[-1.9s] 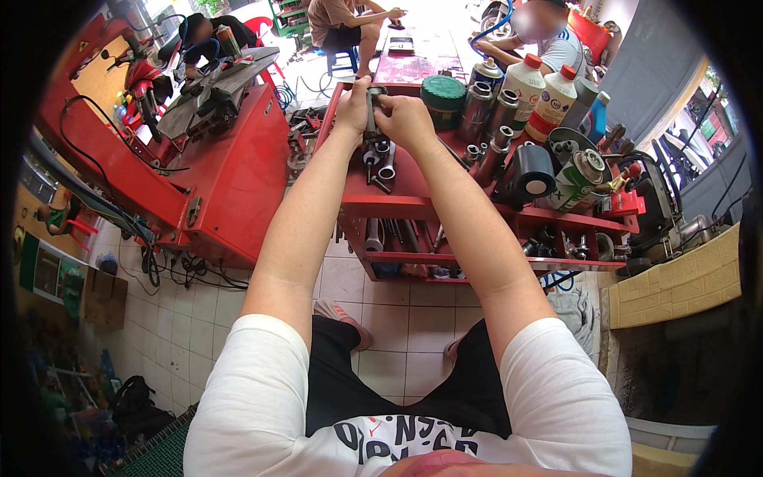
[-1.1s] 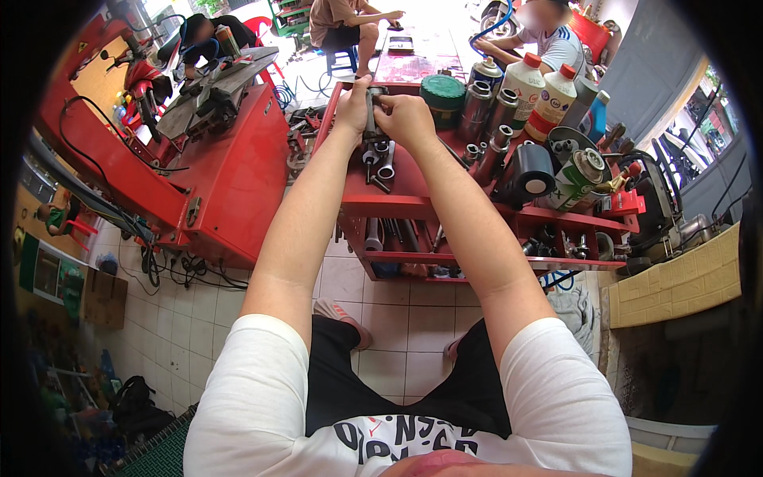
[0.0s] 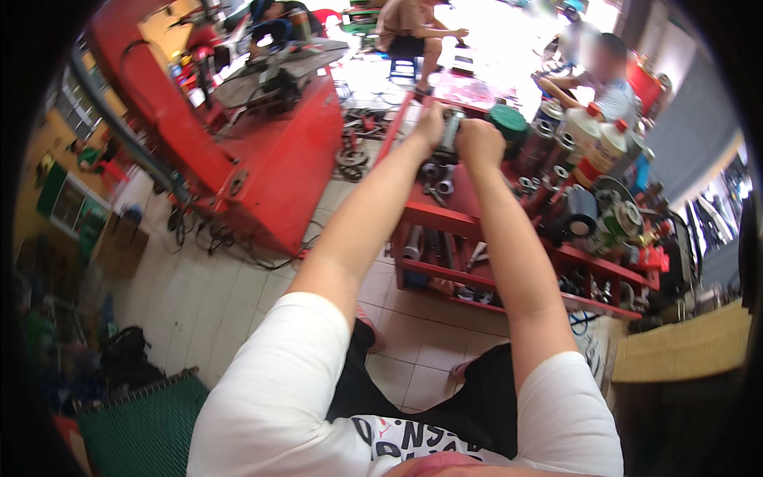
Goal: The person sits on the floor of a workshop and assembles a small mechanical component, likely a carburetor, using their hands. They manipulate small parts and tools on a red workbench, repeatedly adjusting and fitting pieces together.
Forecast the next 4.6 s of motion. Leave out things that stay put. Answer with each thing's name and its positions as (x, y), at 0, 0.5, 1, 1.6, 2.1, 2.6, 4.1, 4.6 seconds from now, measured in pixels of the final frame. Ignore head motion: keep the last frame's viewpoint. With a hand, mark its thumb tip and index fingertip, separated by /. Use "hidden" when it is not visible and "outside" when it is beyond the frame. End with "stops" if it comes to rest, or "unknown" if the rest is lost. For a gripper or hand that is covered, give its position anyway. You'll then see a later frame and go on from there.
metal clamp assembly with two rings and rods: (449, 135) (473, 140) (463, 130) (456, 127) stops
left hand: (453, 108)/(465, 117) (479, 123)/(481, 115) (468, 115)/(473, 109) (465, 114)/(475, 112) (467, 116)/(478, 113) (458, 104)/(476, 113) (463, 114)/(474, 113) (464, 112)/(474, 110)
right hand: (473, 133)/(473, 134) (480, 133)/(484, 129) (485, 122)/(478, 122) stops

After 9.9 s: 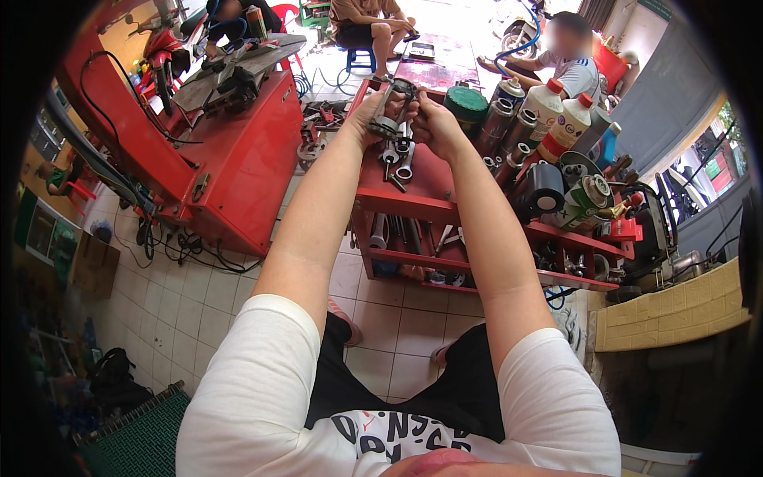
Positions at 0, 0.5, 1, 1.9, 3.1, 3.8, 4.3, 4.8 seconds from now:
left hand: (401, 91)/(413, 93) (398, 91)/(408, 92) (402, 93)/(413, 95) (403, 92)/(413, 96) (405, 95)/(417, 92) (397, 85)/(412, 88) (385, 83)/(387, 77) (383, 88)/(383, 73)
right hand: (423, 91)/(416, 108) (413, 97)/(409, 99) (417, 94)/(415, 100) (413, 99)/(414, 102) (422, 93)/(414, 100) (427, 90)/(412, 105) (398, 97)/(400, 108) (395, 108)/(398, 108)

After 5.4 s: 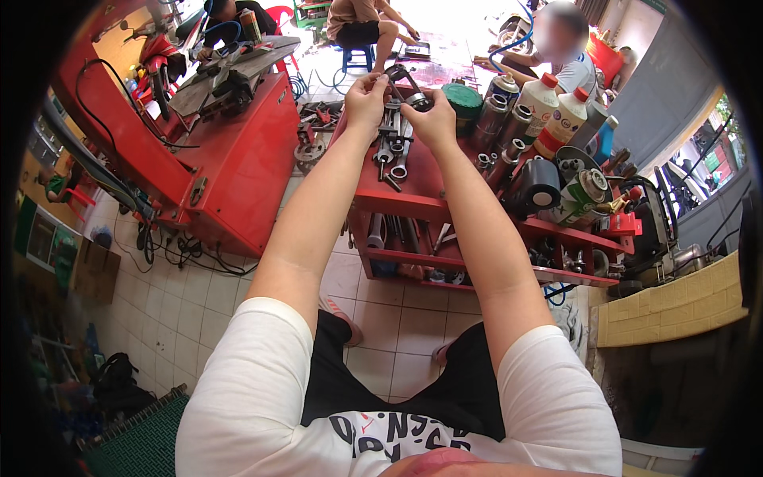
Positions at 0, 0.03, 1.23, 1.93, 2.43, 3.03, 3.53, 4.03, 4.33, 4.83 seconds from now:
right hand: (404, 107)/(423, 98) (403, 108)/(422, 98) (405, 106)/(423, 97) (412, 100)/(428, 95) stops

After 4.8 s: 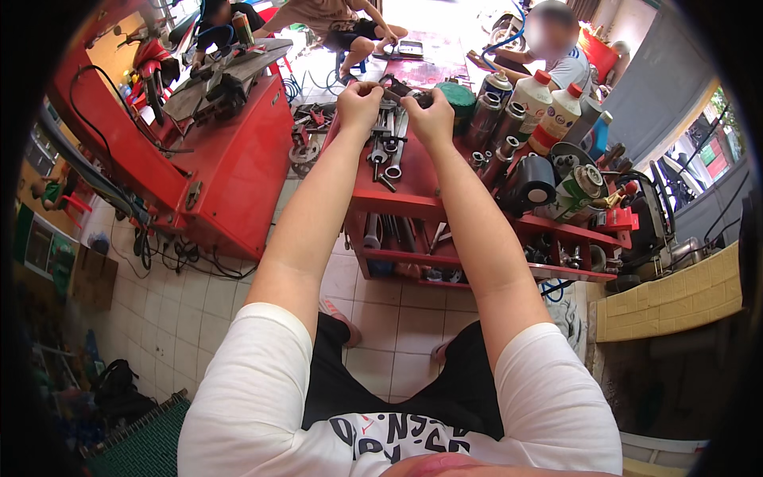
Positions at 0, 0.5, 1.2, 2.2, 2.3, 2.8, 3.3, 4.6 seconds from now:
metal clamp assembly with two rings and rods: (404, 92) (406, 92) (410, 94) (411, 93) (411, 93) (414, 93) (458, 73) (448, 82)
right hand: (406, 99)/(421, 97) (407, 99)/(422, 96) (413, 95)/(427, 98) (416, 92)/(427, 99) (416, 92)/(427, 99) (419, 91)/(431, 97) (444, 79)/(466, 83) (446, 79)/(451, 94)

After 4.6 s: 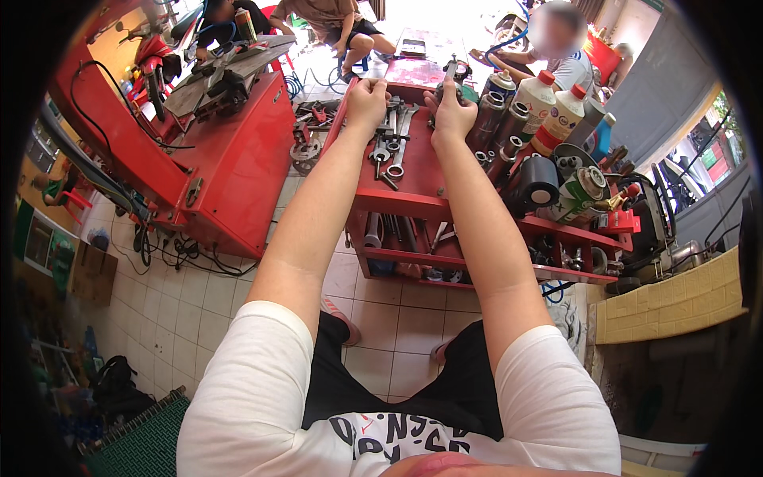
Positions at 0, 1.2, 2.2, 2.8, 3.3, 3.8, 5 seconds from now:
metal clamp assembly with two rings and rods: (452, 81) (409, 79) (420, 81) (415, 88) (430, 76) (420, 79) (433, 78)
left hand: (384, 80)/(387, 85) (371, 77)/(378, 81) (413, 137)/(405, 131) (415, 143)/(405, 133) (407, 101)/(400, 113) (361, 76)/(371, 95) (379, 81)/(379, 102)
right hand: (450, 78)/(454, 93) (407, 98)/(434, 80) (419, 101)/(436, 84) (418, 103)/(432, 84) (427, 93)/(451, 80) (421, 95)/(440, 77) (425, 92)/(453, 87)

